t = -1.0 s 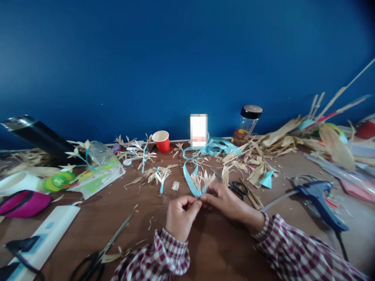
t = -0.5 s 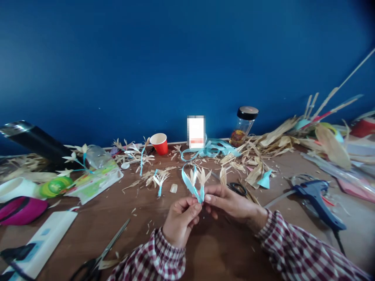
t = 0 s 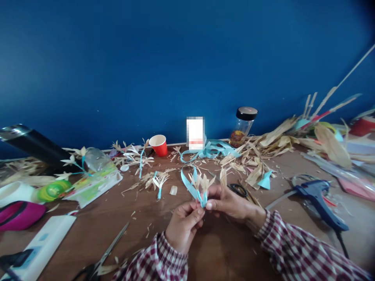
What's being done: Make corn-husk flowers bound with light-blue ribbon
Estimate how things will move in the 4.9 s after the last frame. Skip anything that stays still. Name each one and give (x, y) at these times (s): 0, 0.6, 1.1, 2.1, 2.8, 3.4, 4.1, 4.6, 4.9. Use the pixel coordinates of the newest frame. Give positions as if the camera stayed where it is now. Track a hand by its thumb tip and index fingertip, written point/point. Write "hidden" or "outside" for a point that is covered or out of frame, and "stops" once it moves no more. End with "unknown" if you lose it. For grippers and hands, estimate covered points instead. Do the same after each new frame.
corn-husk flower sprig with blue stems: (203, 190) (197, 191) (193, 187) (201, 187) (203, 188) (202, 187) (197, 186) (201, 186) (203, 187)
long light-blue ribbon strip: (186, 182) (185, 183) (185, 175) (186, 183) (186, 184) (185, 185) (187, 184) (187, 187) (191, 190)
left hand: (205, 209)/(202, 211) (200, 209)/(199, 218) (202, 207)/(198, 213) (205, 208)/(204, 215) (206, 211)/(204, 220) (206, 209)/(201, 217) (203, 207)/(199, 217) (206, 207)/(204, 217) (195, 214)/(196, 219)

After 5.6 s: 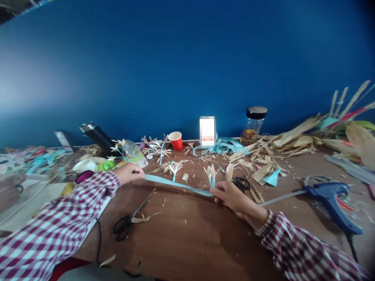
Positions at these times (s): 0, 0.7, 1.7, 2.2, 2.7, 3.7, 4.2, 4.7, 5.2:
corn-husk flower sprig with blue stems: (212, 178) (207, 182) (205, 185) (203, 187) stops
long light-blue ribbon strip: (176, 184) (160, 185) (159, 188) (158, 188) (158, 184) (156, 184) (156, 182) (155, 180) (157, 183)
left hand: (146, 174)/(144, 176) (209, 198)/(208, 201) (203, 202)/(204, 209) (200, 206)/(203, 192) (201, 203)/(205, 197) (199, 201)/(206, 198) (201, 203)/(204, 199) (200, 202)/(203, 194) (202, 201)/(202, 194)
right hand: (211, 189)/(217, 199) (207, 194)/(213, 201) (203, 196)/(210, 203) (202, 199)/(209, 198) (205, 199)/(212, 197) (207, 198)/(203, 200) (209, 198)/(202, 196) (296, 188)/(292, 188) (336, 210)/(350, 211)

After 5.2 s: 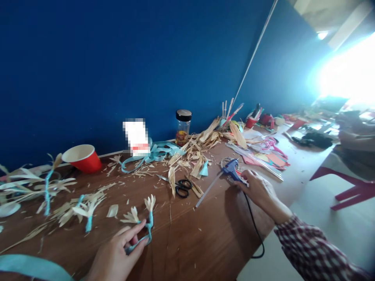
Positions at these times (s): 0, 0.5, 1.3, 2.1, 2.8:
long light-blue ribbon strip: (35, 267) (29, 266) (27, 269) (23, 271) (25, 272)
blue hot glue gun: (234, 171) (246, 166) (180, 218) (175, 222) (176, 230)
left hand: (145, 235)/(144, 222) (145, 236)/(145, 222) (144, 240)/(148, 221) (139, 245)/(147, 222) (140, 244)/(148, 221)
right hand: (237, 180)/(242, 178) (246, 173)/(246, 168) (187, 219)/(186, 227) (182, 229)/(187, 238) (191, 237)/(186, 226)

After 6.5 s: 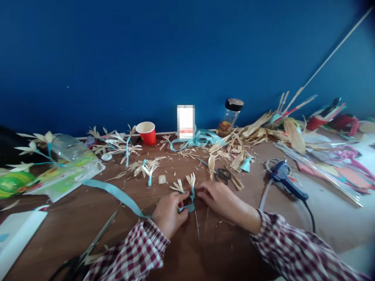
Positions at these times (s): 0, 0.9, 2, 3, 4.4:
left hand: (185, 208)/(191, 194) (184, 208)/(190, 206) (188, 206)/(190, 209) (192, 205)/(187, 214) (190, 204)/(188, 214)

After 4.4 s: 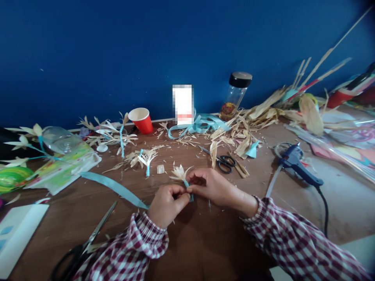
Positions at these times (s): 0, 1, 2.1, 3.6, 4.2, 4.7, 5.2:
corn-husk flower sprig with blue stems: (183, 178) (176, 167) (179, 174) (184, 175) stops
left hand: (189, 194)/(187, 205) (182, 182)/(183, 186) (188, 186)/(183, 194) (190, 189)/(185, 199) (191, 190)/(184, 200) (190, 191)/(183, 202) (190, 187)/(184, 197)
right hand: (189, 190)/(187, 186) (188, 181)/(189, 191) (193, 192)/(194, 195) (190, 175)/(191, 177) (191, 174)/(193, 177) (191, 177)/(194, 179) (194, 169)/(190, 176)

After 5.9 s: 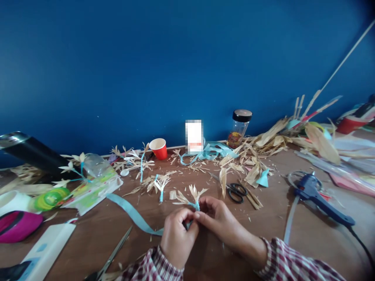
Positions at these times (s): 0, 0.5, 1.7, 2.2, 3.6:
corn-husk flower sprig with blue stems: (193, 201) (201, 195) (204, 193) stops
long light-blue ribbon strip: (135, 215) (135, 215) (140, 219) (142, 218) (146, 221)
left hand: (194, 216)/(195, 225) (198, 208)/(197, 215) (203, 211)/(202, 215) stops
right hand: (194, 214)/(195, 209) (203, 197)/(202, 198) (204, 204)/(204, 199) (206, 203)/(206, 193) (206, 205)/(213, 196)

